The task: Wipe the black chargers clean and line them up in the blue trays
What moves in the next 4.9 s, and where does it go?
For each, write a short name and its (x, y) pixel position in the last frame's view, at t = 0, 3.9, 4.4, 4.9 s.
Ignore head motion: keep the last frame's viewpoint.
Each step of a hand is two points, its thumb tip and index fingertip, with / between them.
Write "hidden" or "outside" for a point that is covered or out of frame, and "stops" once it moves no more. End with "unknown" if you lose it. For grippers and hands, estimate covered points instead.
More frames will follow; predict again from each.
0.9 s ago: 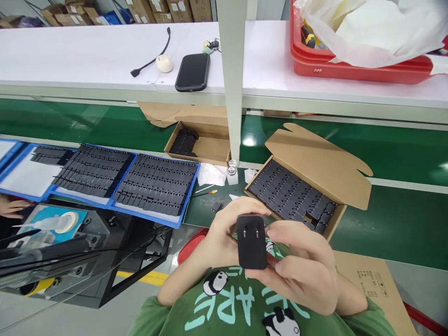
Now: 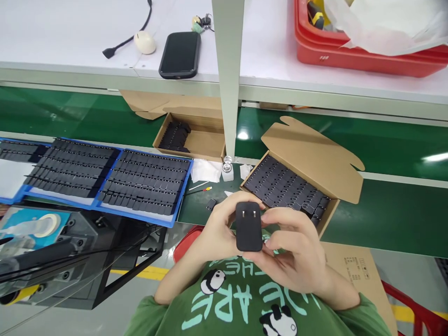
black charger: (249, 226) (302, 215) (305, 219) hidden
right hand: (255, 248)/(267, 249) (299, 207)/(302, 213) (297, 218)/(304, 214) (337, 220)/(346, 220)

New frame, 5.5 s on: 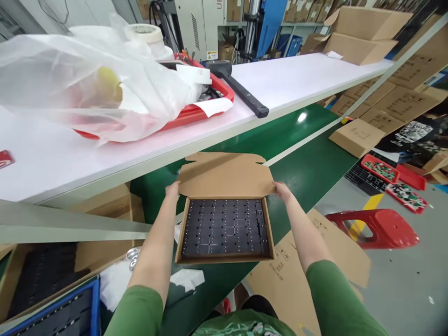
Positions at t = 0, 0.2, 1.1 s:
left hand: (182, 177)/(178, 179) (180, 180)/(176, 181) (186, 198)/(181, 198)
right hand: (270, 176)/(272, 176) (271, 177)/(273, 176) (258, 178)/(258, 173)

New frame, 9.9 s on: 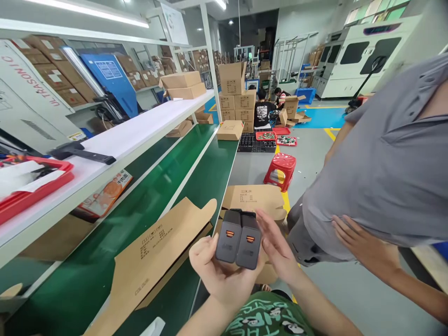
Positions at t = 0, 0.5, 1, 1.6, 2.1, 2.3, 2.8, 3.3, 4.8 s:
bunch of black chargers with orange ports: (239, 239) (207, 252) (193, 263) (187, 268) (184, 283) (183, 286) (188, 278) (194, 284) outside
left hand: (249, 241)/(217, 235) (222, 248)/(181, 254) (209, 257)/(159, 275) (207, 260)/(150, 284) (210, 269)/(146, 306) (211, 268)/(147, 308) (210, 265)/(153, 298) (205, 287)/(178, 298) outside
right hand: (262, 237)/(256, 212) (227, 241)/(219, 216) (211, 250)/(200, 229) (204, 257)/(193, 236) (206, 263)/(194, 238) (207, 263)/(194, 237) (208, 258)/(196, 237) (208, 280)/(208, 266) outside

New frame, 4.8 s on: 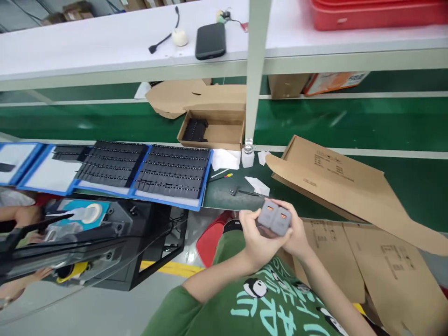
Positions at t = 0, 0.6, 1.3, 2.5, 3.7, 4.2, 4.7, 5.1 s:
bunch of black chargers with orange ports: (274, 218) (204, 187) (162, 179) (165, 194) (161, 207) (163, 201) (125, 233) (118, 234)
short black USB cable with yellow and red tape: (223, 177) (223, 177) (216, 172) (210, 171) (202, 210) (166, 143) (144, 152) (135, 154)
left hand: (287, 229)/(262, 210) (211, 190)/(207, 181) (178, 185)/(157, 163) (182, 197)/(157, 170) (177, 205)/(151, 185) (179, 210)/(166, 189) (107, 256)/(150, 213) (84, 250)/(153, 202)
right hand: (264, 227)/(274, 200) (206, 203)/(202, 181) (214, 173)/(218, 173) (180, 180)/(153, 165) (178, 195)/(150, 200) (141, 193)/(164, 184) (113, 222)/(143, 198) (114, 234)/(128, 184)

